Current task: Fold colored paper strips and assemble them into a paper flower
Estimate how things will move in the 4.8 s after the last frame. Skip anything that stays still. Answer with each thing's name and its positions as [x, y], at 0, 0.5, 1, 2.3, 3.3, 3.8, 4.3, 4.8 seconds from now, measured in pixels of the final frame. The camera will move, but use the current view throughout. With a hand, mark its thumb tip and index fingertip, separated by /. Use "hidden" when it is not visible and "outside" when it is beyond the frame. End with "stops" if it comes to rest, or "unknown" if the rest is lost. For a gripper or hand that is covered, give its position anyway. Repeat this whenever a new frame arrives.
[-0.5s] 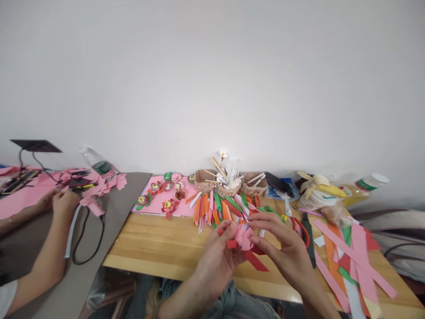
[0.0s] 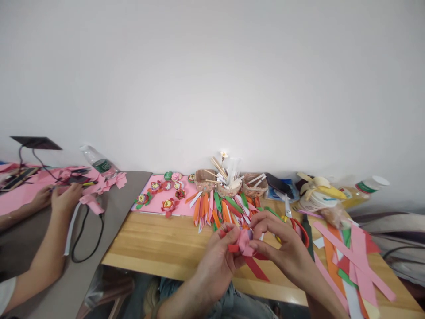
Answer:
pink and red paper flower: [245, 243] [246, 240] [242, 234] [240, 242] [243, 243] [240, 251] [239, 249] [244, 246]
left hand: [240, 225]/[235, 231] [239, 226]/[235, 233] [234, 221]/[237, 224] [243, 225]/[242, 226] [242, 231]/[244, 229] [244, 234]/[240, 232] [239, 234]/[236, 232] [247, 247]/[249, 223]
right hand: [248, 238]/[256, 245] [248, 228]/[254, 240] [279, 235]/[278, 238] [255, 231]/[248, 222] [246, 233]/[243, 226] [243, 236]/[241, 235] [245, 236]/[240, 235] [255, 236]/[248, 237]

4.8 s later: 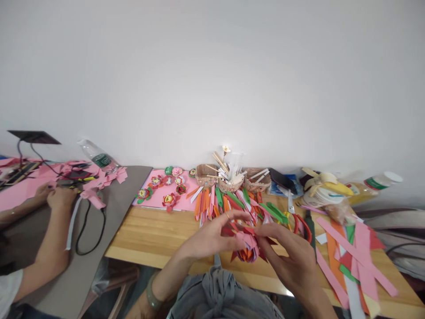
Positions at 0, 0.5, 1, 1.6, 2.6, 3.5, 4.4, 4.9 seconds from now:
pink and red paper flower: [247, 245] [245, 224] [244, 223] [241, 226] [242, 227] [247, 250] [247, 252] [247, 254]
left hand: [250, 247]/[252, 221] [250, 237]/[252, 207] [249, 236]/[251, 205] [251, 245]/[248, 210] [232, 214]/[239, 211] [250, 234]/[246, 233] [250, 236]/[243, 235] [252, 238]/[248, 235]
right hand: [259, 235]/[252, 237] [256, 228]/[256, 242] [253, 232]/[257, 245] [249, 231]/[256, 246] [265, 223]/[261, 219] [251, 236]/[246, 227] [252, 235]/[256, 239] [251, 238]/[251, 242]

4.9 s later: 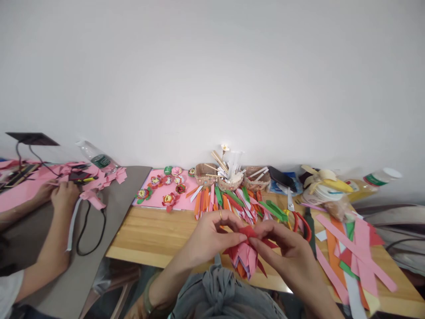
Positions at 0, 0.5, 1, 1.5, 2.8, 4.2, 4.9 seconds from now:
pink and red paper flower: [245, 253] [242, 246] [240, 221] [240, 226] [241, 235] [246, 257] [243, 253]
left hand: [250, 236]/[246, 233] [242, 234]/[248, 216] [251, 241]/[240, 202] [256, 249]/[245, 216] [225, 209]/[251, 225] [252, 239]/[246, 234] [243, 228]/[246, 220]
right hand: [249, 236]/[249, 240] [259, 234]/[254, 239] [262, 225]/[259, 231] [253, 230]/[261, 250] [257, 220]/[248, 214] [250, 234]/[246, 235] [260, 237]/[253, 240]

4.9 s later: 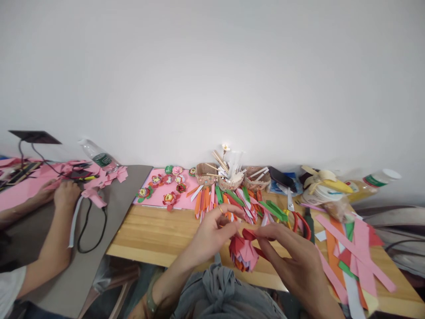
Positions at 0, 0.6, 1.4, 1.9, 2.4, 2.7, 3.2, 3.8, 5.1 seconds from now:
pink and red paper flower: [244, 250] [243, 227] [239, 235] [239, 242] [237, 225] [242, 237] [250, 239] [251, 250] [242, 222]
left hand: [243, 226]/[247, 219] [254, 238]/[249, 214] [265, 258]/[247, 223] [270, 267]/[243, 225] [226, 230]/[241, 211] [227, 230]/[250, 224] [256, 223]/[256, 220] [254, 230]/[247, 225] [247, 225]/[249, 211]
right hand: [261, 235]/[254, 237] [263, 222]/[257, 229] [250, 229]/[255, 247] [249, 233]/[252, 251] [264, 219]/[256, 212] [259, 222]/[253, 220] [254, 221]/[254, 215] [251, 228]/[253, 231] [249, 225]/[253, 241]

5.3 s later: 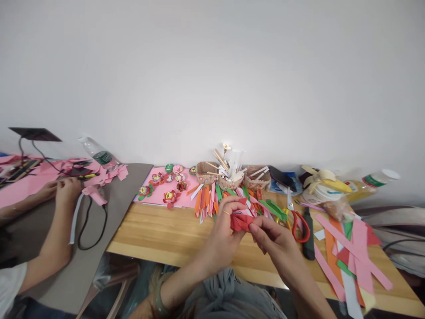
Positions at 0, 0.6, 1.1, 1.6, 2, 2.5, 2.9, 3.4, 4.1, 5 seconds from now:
pink and red paper flower: [242, 220] [238, 220] [235, 222] [246, 237] [251, 238] [254, 259] [254, 265] [251, 269] [251, 263] [246, 222]
left hand: [251, 223]/[248, 210] [256, 233]/[242, 209] [228, 199]/[241, 205] [247, 221]/[251, 220] [246, 225]/[257, 224] [254, 238]/[248, 238] [257, 243]/[252, 237] [254, 246]/[252, 235] [245, 238]/[250, 242] [249, 232]/[251, 211]
right hand: [250, 223]/[255, 240] [246, 222]/[254, 238] [253, 213]/[246, 210] [251, 227]/[245, 217] [255, 229]/[250, 221] [256, 239]/[259, 247] [254, 239]/[254, 244] [252, 242]/[254, 249] [259, 243]/[256, 247] [257, 220]/[257, 236]

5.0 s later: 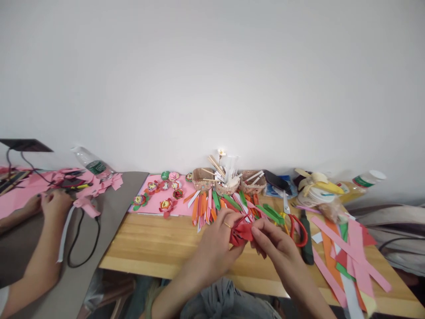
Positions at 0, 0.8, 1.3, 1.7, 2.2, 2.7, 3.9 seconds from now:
pink and red paper flower: [242, 230] [238, 236] [235, 228] [248, 239] [253, 242] [254, 245] [254, 256]
left hand: [245, 240]/[246, 218] [260, 250]/[243, 222] [252, 254]/[235, 216] [243, 248]/[246, 222] [239, 234]/[252, 226] [246, 240]/[251, 229] [253, 243]/[255, 235]
right hand: [251, 228]/[253, 244] [247, 233]/[252, 249] [254, 227]/[258, 240] [262, 233]/[254, 221] [265, 235]/[253, 227] [264, 240]/[258, 230] [255, 242]/[251, 237]

